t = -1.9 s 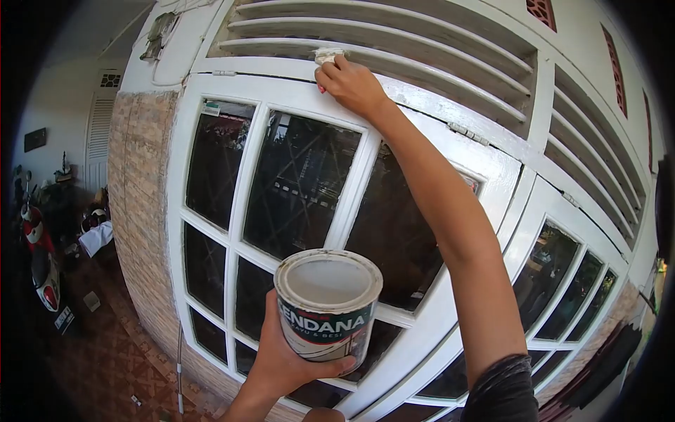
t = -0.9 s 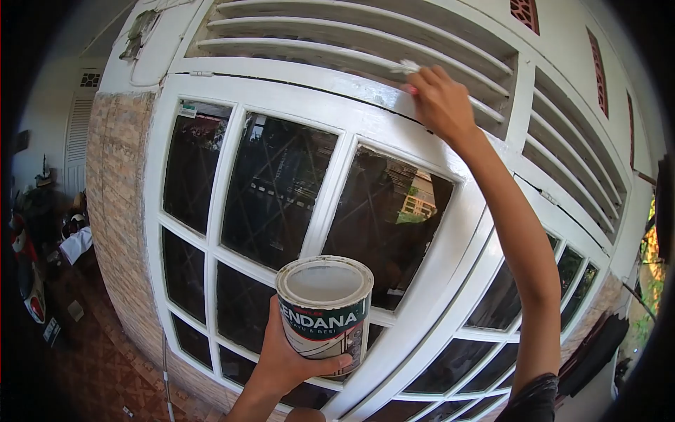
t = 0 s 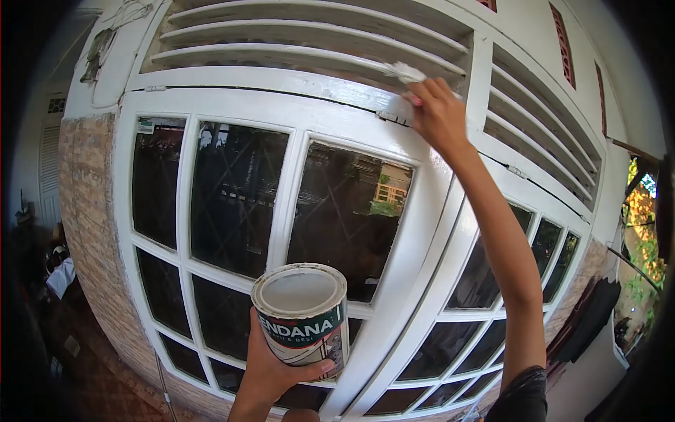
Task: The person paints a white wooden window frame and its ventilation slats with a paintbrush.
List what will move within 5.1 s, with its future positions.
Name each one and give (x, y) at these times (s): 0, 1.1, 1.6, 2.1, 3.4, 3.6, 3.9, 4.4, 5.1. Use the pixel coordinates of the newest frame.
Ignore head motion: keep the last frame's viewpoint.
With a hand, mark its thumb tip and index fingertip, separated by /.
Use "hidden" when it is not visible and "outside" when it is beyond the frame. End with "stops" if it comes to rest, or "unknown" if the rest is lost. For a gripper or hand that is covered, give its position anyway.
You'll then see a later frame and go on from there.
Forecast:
green and white paint can: (302, 320) (328, 321) (325, 325) (322, 327) (307, 322) (306, 324) (307, 324) (309, 324) (324, 328)
paintbrush with red-tipped handle: (412, 79) (391, 64) (435, 83) (358, 45) (347, 46) (396, 60) (396, 67) (366, 49) (394, 70)
left hand: (335, 366)/(284, 301) (358, 366)/(311, 303) (352, 367)/(308, 303) (350, 372)/(302, 305) (338, 365)/(290, 302) (333, 366)/(290, 305) unknown
right hand: (415, 98)/(414, 94) (400, 88)/(391, 75) (434, 106)/(431, 96) (367, 70)/(362, 63) (348, 74)/(345, 65) (398, 86)/(397, 77) (395, 84)/(394, 76) (370, 78)/(364, 69) (401, 94)/(395, 86)

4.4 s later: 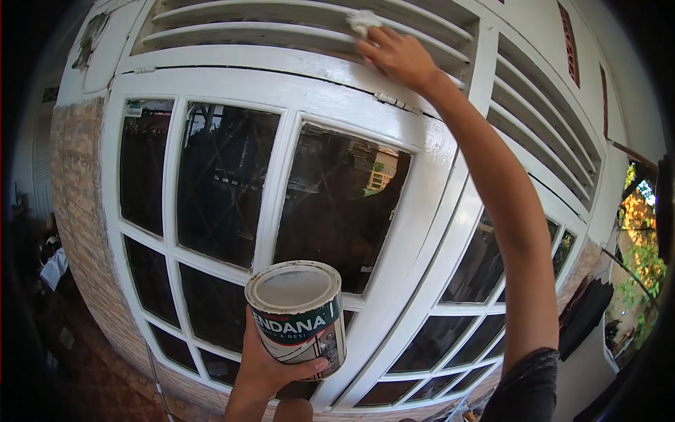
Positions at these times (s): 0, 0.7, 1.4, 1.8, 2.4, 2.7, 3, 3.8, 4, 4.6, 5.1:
green and white paint can: (297, 320) (314, 324) (314, 322) (318, 328) (307, 335) (308, 331) (313, 329) (309, 333) (309, 333) (295, 333) (282, 339)
paintbrush with red-tipped handle: (366, 28) (395, 50) (480, 58) (470, 60) (500, 65) (473, 63) (469, 52) (471, 73) (457, 49) (468, 49) (391, 21)
left hand: (329, 365)/(282, 299) (345, 370)/(297, 303) (342, 368)/(298, 301) (347, 370)/(302, 307) (337, 379)/(291, 315) (338, 373)/(291, 312) (343, 372)/(299, 312) (338, 376)/(294, 315) (338, 375)/(293, 315) (326, 378)/(280, 313) (316, 384)/(266, 321)
right hand: (369, 58)/(364, 49) (403, 77)/(397, 67) (475, 71)/(477, 63) (465, 63)/(471, 61) (513, 51)/(513, 56) (482, 55)/(483, 56) (464, 57)/(465, 54) (480, 62)/(483, 67) (464, 38)/(467, 40) (466, 46)/(467, 43) (382, 41)/(377, 37)

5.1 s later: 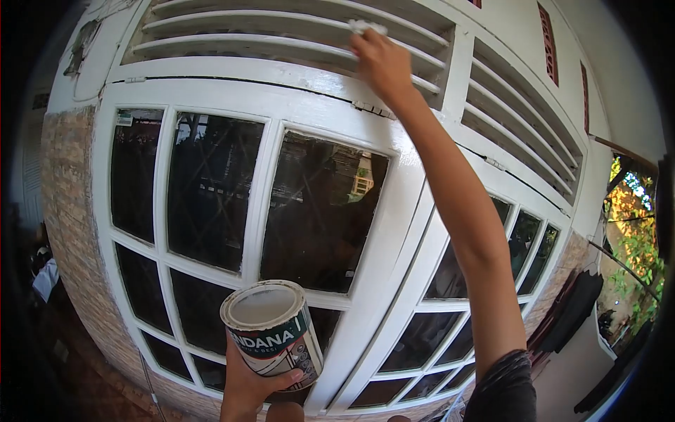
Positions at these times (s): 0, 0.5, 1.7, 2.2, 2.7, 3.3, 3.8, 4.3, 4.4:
green and white paint can: (271, 334) (281, 337) (271, 340) (235, 331) (248, 342) (380, 366) (396, 379) (383, 381) (380, 381)
paintbrush with red-tipped handle: (367, 32) (425, 61) (367, 35) (276, 10) (356, 61) (485, 338) (475, 367) (448, 383) (447, 383)
left hand: (305, 376)/(255, 318) (311, 380)/(266, 316) (304, 379)/(256, 321) (269, 367)/(221, 315) (282, 383)/(231, 323) (398, 404)/(393, 358) (405, 406)/(393, 368) (395, 407)/(375, 369) (390, 407)/(372, 370)
right hand: (359, 51)/(354, 47) (420, 87)/(416, 80) (356, 55)/(350, 48) (274, 32)/(268, 27) (363, 79)/(357, 65) (496, 361)/(498, 355) (494, 379)/(493, 377) (468, 392)/(462, 390) (468, 393)/(462, 391)

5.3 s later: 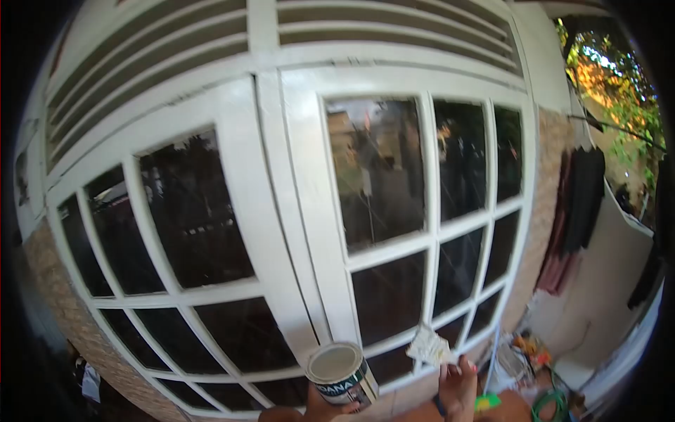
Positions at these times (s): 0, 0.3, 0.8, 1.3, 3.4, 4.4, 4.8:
green and white paint can: (341, 377) (340, 373) (333, 371) (325, 375) (361, 396) (359, 386) (362, 389)
paintbrush with red-tipped handle: (437, 351) (434, 354) (429, 353) (429, 354) (348, 372) (379, 366) (378, 374)
left hand: (356, 405)/(340, 369) (355, 399)/(340, 370) (352, 398)/(325, 363) (350, 406)/(324, 365) (371, 421)/(332, 378) (382, 416)/(357, 373) (366, 407)/(358, 371)
right hand: (466, 358)/(463, 358) (462, 359)/(455, 359) (459, 360)/(455, 359) (460, 362)/(451, 360) (342, 379)/(348, 369) (385, 354)/(388, 352) (384, 350)/(386, 352)

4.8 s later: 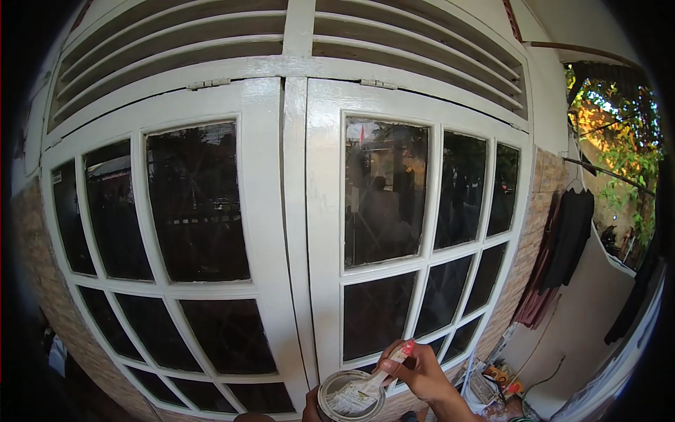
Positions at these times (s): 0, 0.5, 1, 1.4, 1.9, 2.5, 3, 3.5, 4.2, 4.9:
green and white paint can: (351, 399) (343, 397) (338, 393) (316, 387) (302, 382) (241, 350) (218, 340) (221, 352) (210, 337) (215, 342)
paintbrush with red-tipped handle: (371, 384) (369, 382) (371, 365) (357, 354) (340, 346) (271, 305) (246, 286) (241, 292) (235, 287) (224, 305)
left hand: (356, 416)/(346, 381) outside/(329, 382) outside/(309, 379) (338, 420)/(287, 372) (325, 413)/(270, 368) (269, 387)/(210, 336) (247, 378)/(191, 326) (255, 392)/(190, 335) (238, 374)/(181, 323) (241, 376)/(186, 329)
right hand: (379, 362)/(380, 364) (384, 356)/(384, 356) (400, 343)/(400, 338) (385, 337)/(390, 337) (371, 333)/(372, 333) (306, 292)/(295, 299) (279, 278)/(271, 283) (279, 289)/(271, 291) (271, 262)/(263, 265) (243, 273)/(248, 276)

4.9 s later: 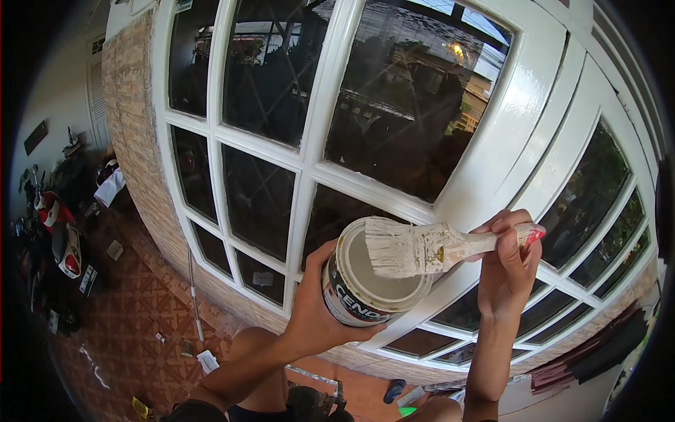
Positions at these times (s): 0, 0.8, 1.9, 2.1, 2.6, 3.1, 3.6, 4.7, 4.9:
green and white paint can: (376, 274) (412, 170) (374, 147) (375, 152) (364, 158) (345, 150) (358, 152) (364, 161) (368, 156)
paintbrush with red-tipped handle: (445, 247) (541, 65) hidden hidden hidden hidden hidden hidden hidden
left hand: (383, 326)/(340, 240) (431, 254)/(370, 139) (393, 215)/(346, 123) (394, 221)/(346, 127) (387, 223)/(342, 136) (368, 215)/(329, 130) (378, 224)/(339, 132) (386, 229)/(348, 143) (396, 232)/(359, 141)
right hand: (514, 229)/(498, 227) (613, 129)/(595, 109) unknown

